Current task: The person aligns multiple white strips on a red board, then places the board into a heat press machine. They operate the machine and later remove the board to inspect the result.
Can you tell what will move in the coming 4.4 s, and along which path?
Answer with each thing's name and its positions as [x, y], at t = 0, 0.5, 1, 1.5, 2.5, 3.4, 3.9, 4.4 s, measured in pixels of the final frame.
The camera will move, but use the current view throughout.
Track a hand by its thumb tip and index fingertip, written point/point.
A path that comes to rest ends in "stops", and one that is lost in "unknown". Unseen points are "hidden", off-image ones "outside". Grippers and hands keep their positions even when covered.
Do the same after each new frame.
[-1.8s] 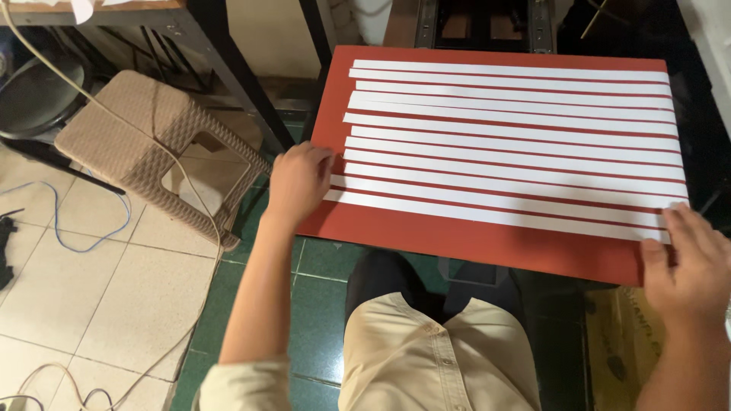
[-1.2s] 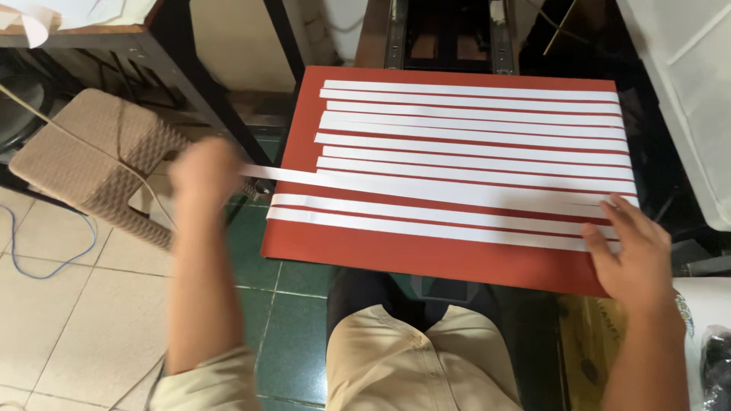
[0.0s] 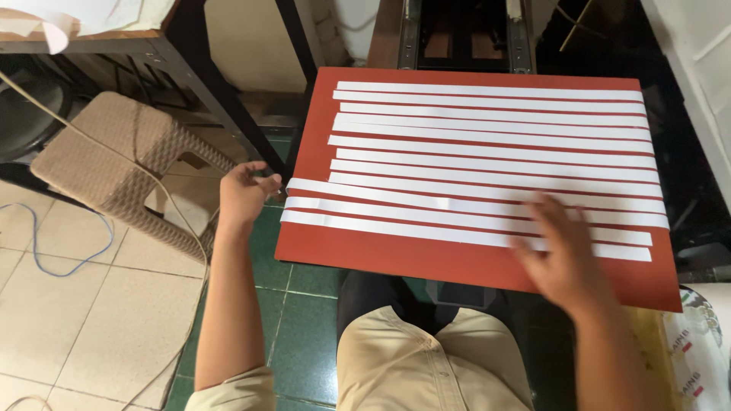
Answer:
white strip: [480, 205] [466, 203] [477, 203] [477, 203] [464, 202] stops
white strip: [489, 191] [489, 191] [489, 191] [489, 191] [491, 190] [479, 192] [473, 192] [461, 190]
left hand: [282, 177]/[270, 164] [237, 179]/[234, 162] [434, 236]/[416, 194] [387, 230]/[366, 189] [328, 168]/[326, 167] [266, 170]/[261, 160] [375, 201]/[352, 162] [385, 214]/[365, 170]
right hand: [510, 242]/[529, 202] [597, 237]/[626, 212] [475, 244]/[491, 210] [517, 241]/[536, 214] [566, 229]/[594, 218] [555, 220]/[579, 201] [522, 237]/[542, 211] [528, 226]/[548, 197]

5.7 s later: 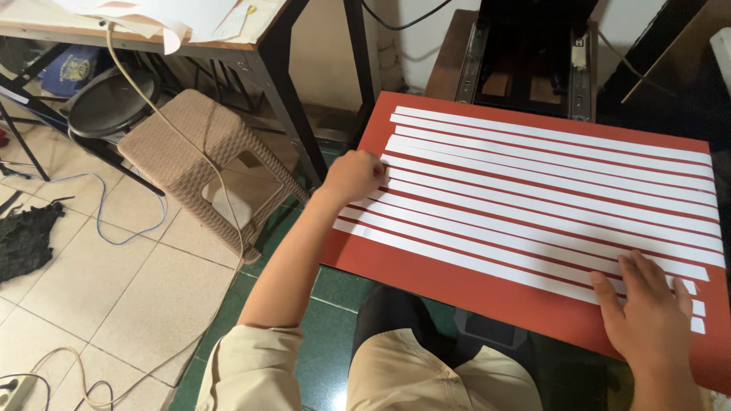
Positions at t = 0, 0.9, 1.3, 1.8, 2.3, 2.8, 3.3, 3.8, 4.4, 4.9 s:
white strip: [537, 218] [509, 212] [519, 219] [517, 217] [514, 217] [519, 218] stops
white strip: [539, 204] [539, 204] [539, 204] [539, 204] [539, 204] [539, 204] [539, 204] [546, 208] [543, 206] [515, 197]
left hand: [382, 177]/[379, 175] [303, 155]/[303, 144] [409, 216]/[401, 178] [394, 209]/[375, 168] [293, 161]/[286, 162] [351, 172]/[342, 182] [339, 157]/[337, 159] [392, 163]/[379, 168] [384, 173]/[385, 171] [314, 153]/[309, 148]
right hand: [597, 279]/[628, 268] [632, 278]/[672, 265] [611, 276]/[647, 253] [590, 266]/[624, 243] [591, 264]/[625, 243] [582, 261]/[617, 241] [583, 262]/[617, 244] [585, 264]/[616, 246] [597, 263]/[627, 243] [648, 266]/[680, 249]

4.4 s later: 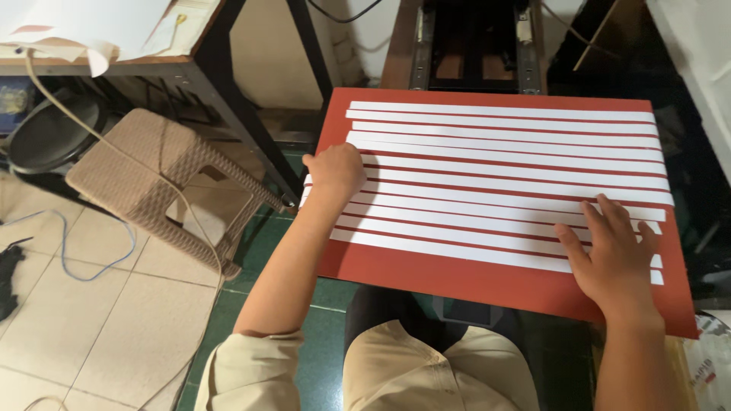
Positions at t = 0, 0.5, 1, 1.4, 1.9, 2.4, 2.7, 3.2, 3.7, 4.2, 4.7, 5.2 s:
white strip: [503, 183] [476, 177] [481, 181] stops
white strip: [500, 169] [500, 169] [500, 169] [500, 169] [500, 169] [500, 169] [500, 169] [500, 169] [494, 166] [494, 171] [451, 172] [411, 172]
left hand: [348, 170]/[349, 167] [274, 158]/[269, 154] [365, 168]/[369, 156] [451, 218]/[446, 164] [307, 153]/[306, 123] [392, 213]/[374, 159] [395, 213]/[374, 162] [328, 146]/[330, 127] [332, 153]/[345, 139] [332, 148]/[340, 135] [287, 179]/[296, 165] [307, 160]/[314, 166]
right hand: [561, 230]/[587, 207] [607, 226]/[634, 205] [522, 227]/[542, 192] [518, 233]/[539, 202] [587, 215]/[617, 191] [566, 217]/[597, 193] [562, 222]/[595, 197] [598, 210]/[632, 200] [608, 202]/[648, 195] [682, 196]/[688, 185] [552, 215]/[562, 184] [568, 191]/[570, 174]

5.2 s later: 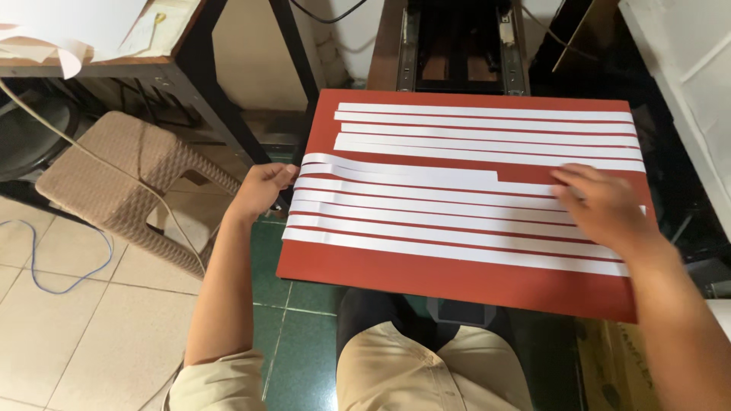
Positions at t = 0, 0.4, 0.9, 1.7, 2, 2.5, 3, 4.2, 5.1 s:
white strip: [400, 174] [397, 171] [398, 170] [458, 167] [462, 170] stops
white strip: [485, 154] [485, 154] [485, 154] [485, 154] [485, 154] [485, 154] [485, 154] [474, 158] [467, 154]
left hand: [294, 163]/[301, 169] [298, 158]/[301, 164] [295, 151]/[300, 153] [311, 156]/[311, 144] [314, 156]/[308, 143] [312, 154]/[305, 140] [323, 143]/[322, 141] [273, 145]/[272, 123] [309, 138]/[295, 143]
right hand: [552, 190]/[553, 174] [491, 175]/[495, 172] [495, 173]/[497, 175] [607, 170]/[608, 166] [619, 178]/[620, 174] [622, 182]/[627, 179] [633, 175]/[636, 177] [522, 192]/[525, 169] [619, 174]/[627, 162]

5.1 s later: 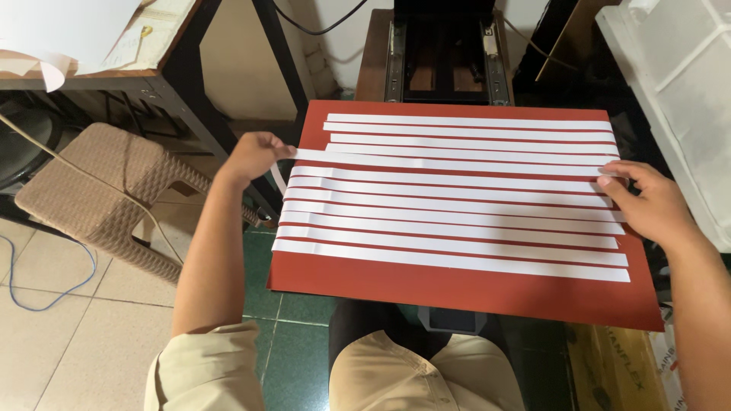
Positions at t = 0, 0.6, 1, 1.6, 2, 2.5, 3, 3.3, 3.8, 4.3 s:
white strip: [471, 154] [471, 154] [471, 154] [471, 154] [468, 155] [477, 154] [440, 151] [460, 152] [456, 153] [450, 154]
left hand: [298, 150]/[284, 155] [319, 156]/[313, 133] [363, 183]/[355, 151] [350, 180]/[345, 154] [325, 145]/[315, 147] [339, 144]/[324, 141] [242, 130]/[237, 131] [360, 165]/[357, 141] [363, 169]/[344, 134] [354, 162]/[332, 126]
right hand: [600, 181]/[607, 170] [542, 194]/[550, 170] [524, 209]/[531, 182] [546, 201]/[563, 177] [559, 179]/[574, 159] [516, 185]/[531, 161] [548, 183]/[563, 160] [507, 185]/[519, 158] [533, 187]/[544, 161] [532, 185]/[544, 160]

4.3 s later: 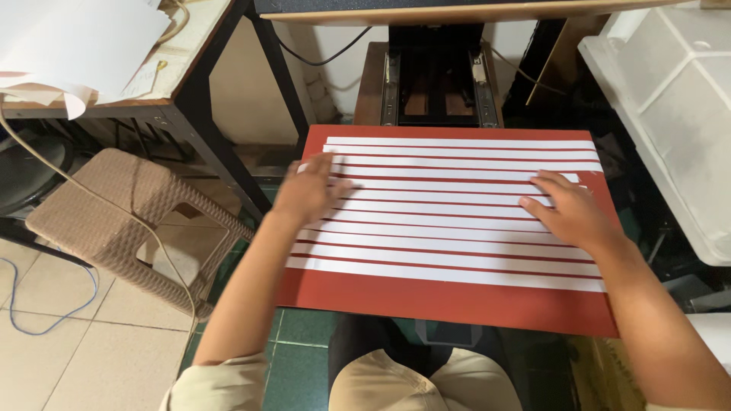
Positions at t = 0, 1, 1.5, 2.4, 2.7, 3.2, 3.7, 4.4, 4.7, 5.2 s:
white strip: [461, 163] [461, 163] [461, 163] [448, 161] [447, 162] [448, 162] [446, 161] [458, 164] [454, 164] [451, 166]
left hand: [352, 183]/[331, 150] [302, 151]/[300, 157] [312, 152]/[301, 156] [287, 149]/[284, 141] [369, 179]/[358, 153] [391, 187]/[379, 155] [406, 190]/[391, 155] [382, 184]/[366, 158] [352, 179]/[337, 159] [321, 154]/[317, 136]
right hand: [522, 203]/[533, 179] [528, 204]/[545, 180] [533, 198]/[550, 180] [514, 188]/[528, 165] [526, 196]/[540, 172] [536, 191]/[557, 169] [526, 194]/[545, 169] [571, 198]/[602, 167] [562, 200]/[591, 168] [544, 198]/[564, 170]

